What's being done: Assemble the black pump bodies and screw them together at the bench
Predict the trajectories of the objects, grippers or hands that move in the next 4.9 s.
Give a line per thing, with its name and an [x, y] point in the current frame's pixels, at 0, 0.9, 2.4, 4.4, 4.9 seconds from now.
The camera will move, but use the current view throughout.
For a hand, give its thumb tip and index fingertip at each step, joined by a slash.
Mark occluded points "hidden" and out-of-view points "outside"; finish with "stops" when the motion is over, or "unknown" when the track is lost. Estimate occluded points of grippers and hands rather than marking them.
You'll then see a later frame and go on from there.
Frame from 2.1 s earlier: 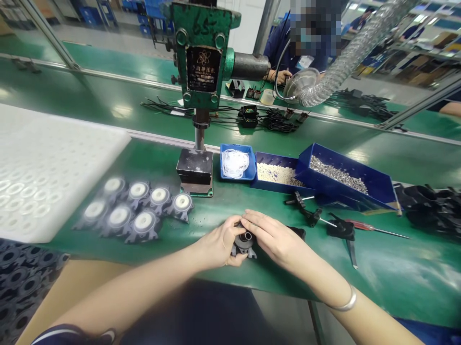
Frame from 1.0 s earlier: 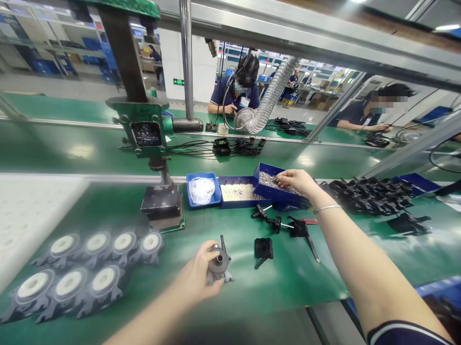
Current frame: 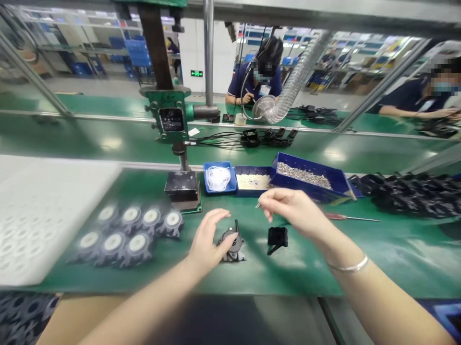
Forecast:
assembled black pump body: [232, 244] [230, 244] [226, 247] [460, 235] [450, 232]
left hand: [233, 235]/[229, 215] [216, 238]/[218, 238] [231, 262]/[233, 235] unknown
right hand: [261, 200]/[263, 207] [245, 236]/[250, 244] [231, 254]/[232, 253] [453, 234]/outside [338, 225]/[334, 216]

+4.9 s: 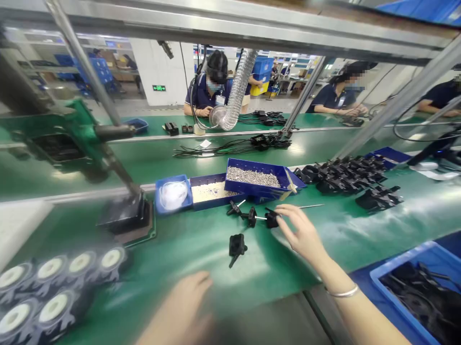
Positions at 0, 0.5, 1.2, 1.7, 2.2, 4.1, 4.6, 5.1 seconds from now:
black pump base with white diaphragm: [112, 261] [112, 261] [154, 281] [150, 279] [149, 278] [84, 221] [97, 209] [106, 229]
black pump cover with white stem: [235, 208] [228, 214] [215, 225] [198, 233] [183, 236] [109, 201] [116, 196] [116, 213]
press lever with red knob: hidden hidden hidden hidden hidden hidden [84, 176] [65, 90]
left hand: [201, 313]/[211, 286] [134, 272]/[138, 246] [179, 301]/[176, 252] [175, 297]/[164, 248] [174, 297]/[160, 247] [118, 218]/[107, 196] [124, 212]/[113, 191] [129, 228]/[117, 205]
right hand: [281, 220]/[279, 212] [232, 212]/[228, 219] [207, 220]/[211, 220] [189, 225]/[194, 227] [175, 228]/[175, 229] unknown

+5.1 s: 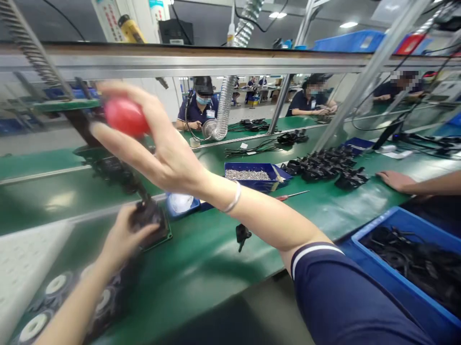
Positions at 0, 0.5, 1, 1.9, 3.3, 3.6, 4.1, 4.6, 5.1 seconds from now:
black pump base with white diaphragm: [145, 222] [201, 255] [202, 247] [210, 244] stops
black pump cover with white stem: [146, 214] [200, 248] [201, 240] [208, 234] stops
press lever with red knob: [127, 129] [146, 135] stops
left hand: [158, 223]/[144, 209] [202, 260]/[199, 245] [200, 248]/[199, 232] [206, 203]/[205, 195] [252, 245]/[252, 244] [250, 248]/[252, 248] [249, 240]/[251, 246] [249, 244]/[253, 247] [254, 244]/[253, 237]
right hand: [117, 108]/[91, 105] [261, 128]/[258, 131] [269, 175]/[272, 172] [277, 164]/[279, 164] [258, 244]/[258, 248] [258, 251]/[257, 257] [260, 251]/[255, 248] [263, 254]/[254, 246] [260, 243]/[259, 250]

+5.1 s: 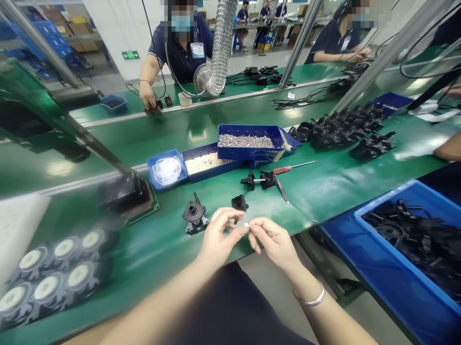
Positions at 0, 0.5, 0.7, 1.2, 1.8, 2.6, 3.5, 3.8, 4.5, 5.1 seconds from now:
square black pump cover with spout: [239, 203] [241, 210] [239, 215] [240, 218] [241, 218] [242, 225] [240, 225] [240, 222] [242, 214] [234, 186]
small white valve stem: [246, 226] [257, 213] [250, 219] [245, 223] [243, 225] [231, 223] [228, 219] [228, 217] [231, 210] [238, 178]
left hand: [245, 226]/[244, 217] [247, 217]/[243, 199] [245, 224]/[243, 206] [245, 227]/[240, 207] [239, 226]/[246, 212] [255, 244]/[245, 207] [242, 235]/[250, 214] [243, 238]/[247, 212] [237, 229]/[242, 205] [250, 233]/[233, 201]
right hand: [252, 224]/[250, 231] [258, 217]/[256, 222] [253, 224]/[250, 228] [250, 227]/[248, 231] [250, 231]/[246, 237] [270, 214]/[263, 220] [286, 194]/[287, 195] [293, 195]/[295, 196] stops

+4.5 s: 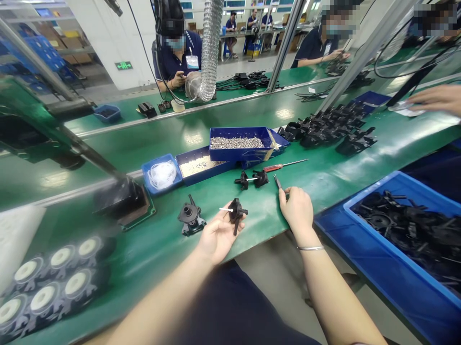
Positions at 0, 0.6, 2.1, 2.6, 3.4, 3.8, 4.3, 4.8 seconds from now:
square black pump cover with spout: [236, 213] [229, 187] stops
small white valve stem: [225, 210] [232, 179] stops
left hand: [231, 226]/[235, 203] [243, 230]/[227, 200] [198, 227]/[196, 204] [199, 227]/[191, 205] [201, 227]/[173, 200] [201, 228]/[174, 200] [200, 228]/[174, 200] [196, 225]/[190, 208]
right hand: [282, 191]/[286, 193] [283, 191]/[285, 193] [227, 144]/[231, 148] [220, 143]/[228, 143] [186, 203]/[180, 204] [194, 209]/[178, 205] [191, 211]/[178, 210] [222, 136]/[226, 137]

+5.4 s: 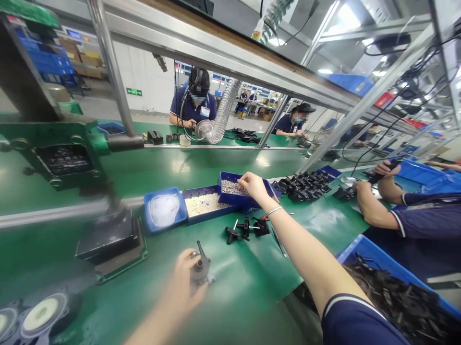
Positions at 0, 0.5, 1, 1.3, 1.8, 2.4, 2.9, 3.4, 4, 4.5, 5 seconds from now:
black pump base with white diaphragm: [201, 276] [201, 274] [200, 275] [201, 278] [200, 277] [199, 279] [200, 276] [201, 276] [199, 276] [198, 276] [189, 285]
black pump cover with white stem: [200, 266] [201, 266] [200, 267] [200, 267] [199, 267] [199, 268] [199, 267] [201, 267] [199, 267] [198, 265] [188, 270]
left hand: [200, 279]/[199, 259] [200, 278]/[199, 258] [199, 277]/[199, 258] [200, 283]/[199, 258] [200, 284]/[199, 258] [198, 281]/[199, 258] [200, 279]/[200, 260] [203, 277]/[200, 260] [201, 279]/[201, 261] [202, 286]/[193, 251] [202, 292]/[178, 242]
right hand: [236, 180]/[237, 179] [285, 183]/[286, 181] [252, 214]/[251, 210] [221, 254]/[219, 258] [211, 267]/[205, 266] [269, 210]/[276, 194] [240, 186]/[241, 185] unknown

